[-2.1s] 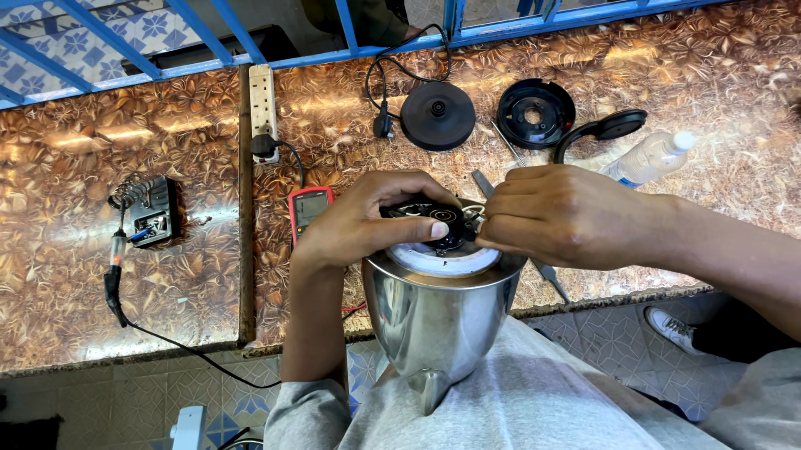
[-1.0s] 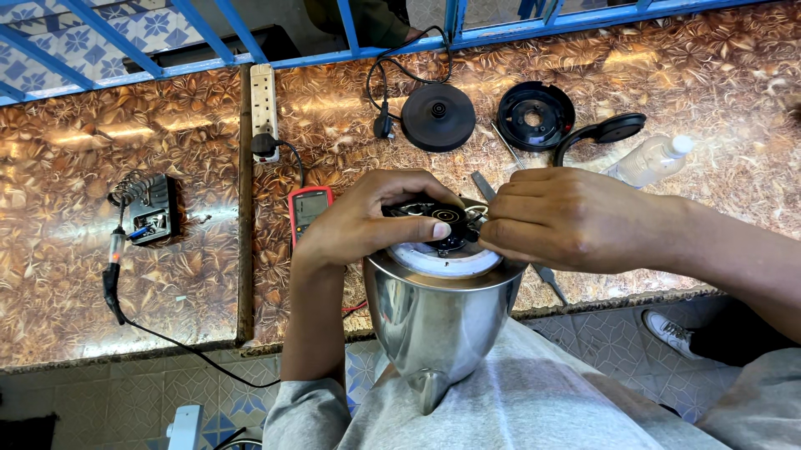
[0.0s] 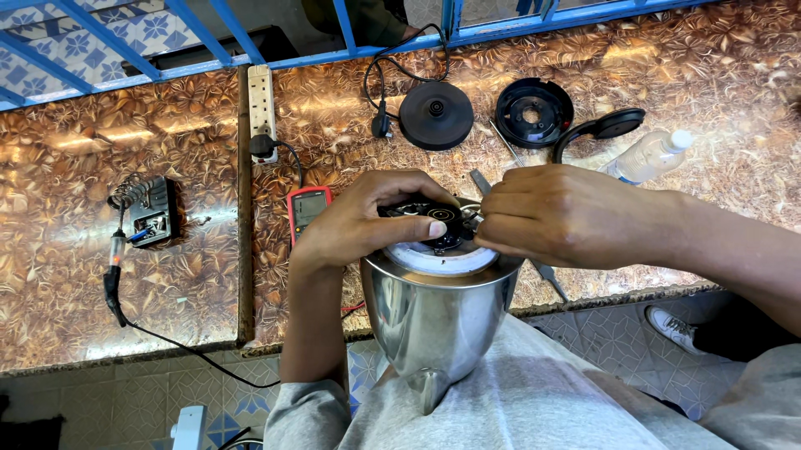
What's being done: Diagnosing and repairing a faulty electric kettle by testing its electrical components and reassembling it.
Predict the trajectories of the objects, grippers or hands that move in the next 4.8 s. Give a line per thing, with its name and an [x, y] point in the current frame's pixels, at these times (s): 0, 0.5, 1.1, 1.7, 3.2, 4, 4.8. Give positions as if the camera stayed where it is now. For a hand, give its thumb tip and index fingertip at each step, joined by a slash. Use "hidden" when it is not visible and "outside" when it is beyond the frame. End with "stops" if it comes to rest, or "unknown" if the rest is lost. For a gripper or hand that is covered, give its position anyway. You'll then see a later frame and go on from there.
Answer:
right hand: [481, 247]/[507, 238] [486, 240]/[502, 239] [480, 249]/[499, 238] [482, 241]/[486, 237] [466, 228]/[477, 222] [466, 234]/[470, 234] [505, 241]/[469, 234]

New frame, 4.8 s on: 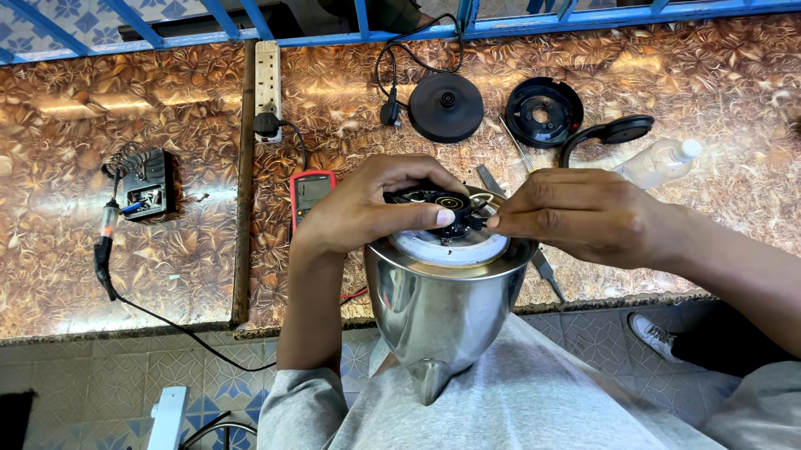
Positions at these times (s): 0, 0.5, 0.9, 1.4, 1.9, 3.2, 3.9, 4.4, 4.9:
right hand: [530, 233]/[492, 223] [521, 228]/[485, 220] [493, 228]/[487, 225] [491, 223]/[491, 213] [499, 224]/[486, 219] [485, 226]/[503, 226] [499, 237]/[491, 227] [490, 234]/[491, 223] [492, 236]/[500, 225]

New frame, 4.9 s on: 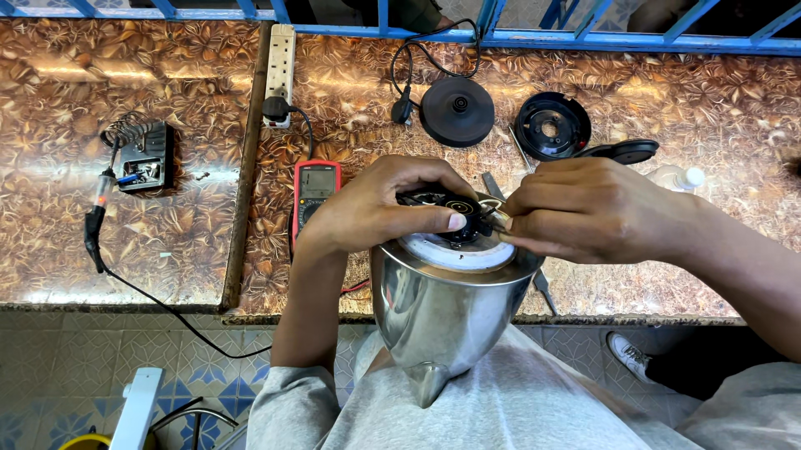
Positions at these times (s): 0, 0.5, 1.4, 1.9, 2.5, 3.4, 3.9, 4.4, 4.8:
right hand: [513, 242]/[520, 233] [506, 245]/[516, 231] [519, 237]/[528, 235] [511, 241]/[524, 233] [509, 241]/[535, 236] [506, 221]/[547, 232] [506, 218]/[515, 217] [505, 224]/[519, 225] [504, 221]/[513, 224]

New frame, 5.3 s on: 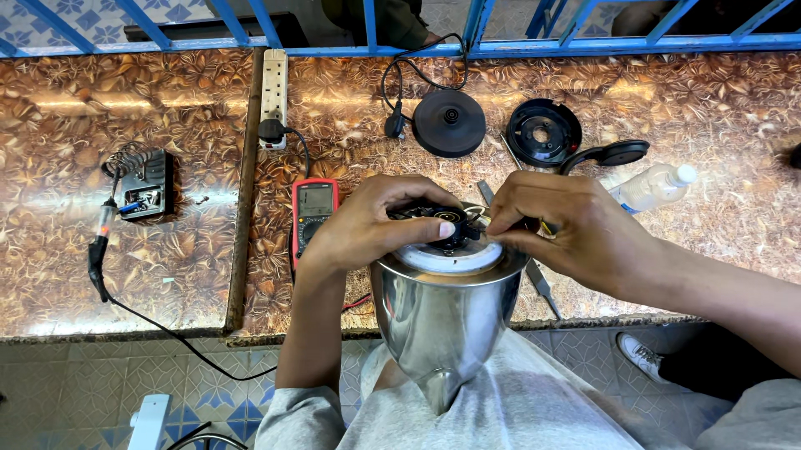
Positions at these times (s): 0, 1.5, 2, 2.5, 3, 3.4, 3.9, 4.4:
right hand: [491, 240]/[491, 239] [509, 237]/[486, 235] [507, 250]/[492, 234] [499, 247]/[496, 235] [498, 245]/[502, 239] [494, 252]/[504, 241] [505, 249]/[494, 235] [501, 243]/[496, 242]

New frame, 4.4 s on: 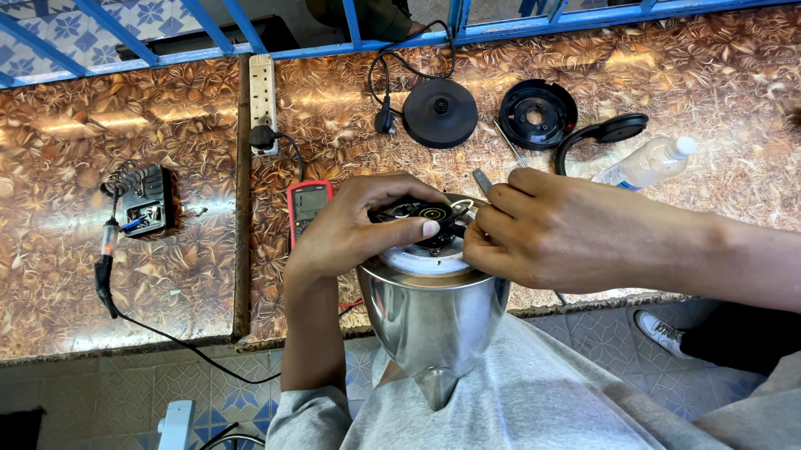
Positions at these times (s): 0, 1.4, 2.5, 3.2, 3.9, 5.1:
stainless steel kettle body: [433, 290] [429, 282] [447, 285] stops
left hand: [432, 227]/[445, 207] [418, 232]/[441, 198] [427, 237]/[463, 210] [451, 225]/[467, 204] [445, 224]/[461, 204] [444, 226]/[462, 206]
right hand: [489, 235]/[484, 234] [496, 210]/[484, 209] [495, 239]/[480, 231] [497, 225]/[509, 235] [500, 238]/[471, 227] [495, 251]/[483, 242]

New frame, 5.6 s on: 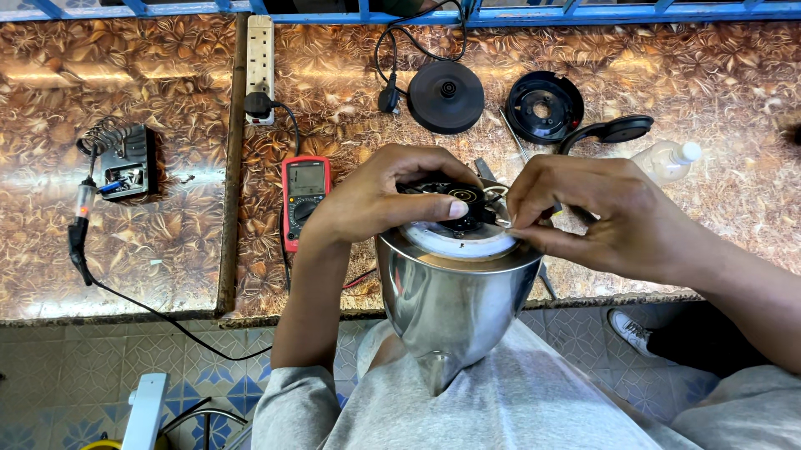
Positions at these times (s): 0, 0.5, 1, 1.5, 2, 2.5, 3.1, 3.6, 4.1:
stainless steel kettle body: [458, 275] [454, 275] [453, 271] [453, 271] [452, 272] [443, 268] [449, 196] [459, 228] [447, 227]
thin metal pin: [503, 224] [506, 225] [502, 217] [497, 209] [500, 210] [544, 207] [558, 204] [503, 214] [473, 224]
left hand: [461, 209]/[477, 190] [455, 211]/[471, 192] [453, 209]/[468, 188] [453, 209]/[468, 188] [455, 208]/[469, 189] [435, 214]/[455, 184] [445, 186]/[454, 154] [461, 250]/[482, 223] [470, 257]/[450, 212]
right hand: [512, 237]/[519, 232] [512, 230]/[527, 233] [509, 222]/[529, 228] [516, 214]/[531, 221] [513, 216]/[527, 218] [565, 210]/[595, 206] [571, 200]/[573, 179] [517, 211]/[513, 209] [487, 222]/[478, 221]

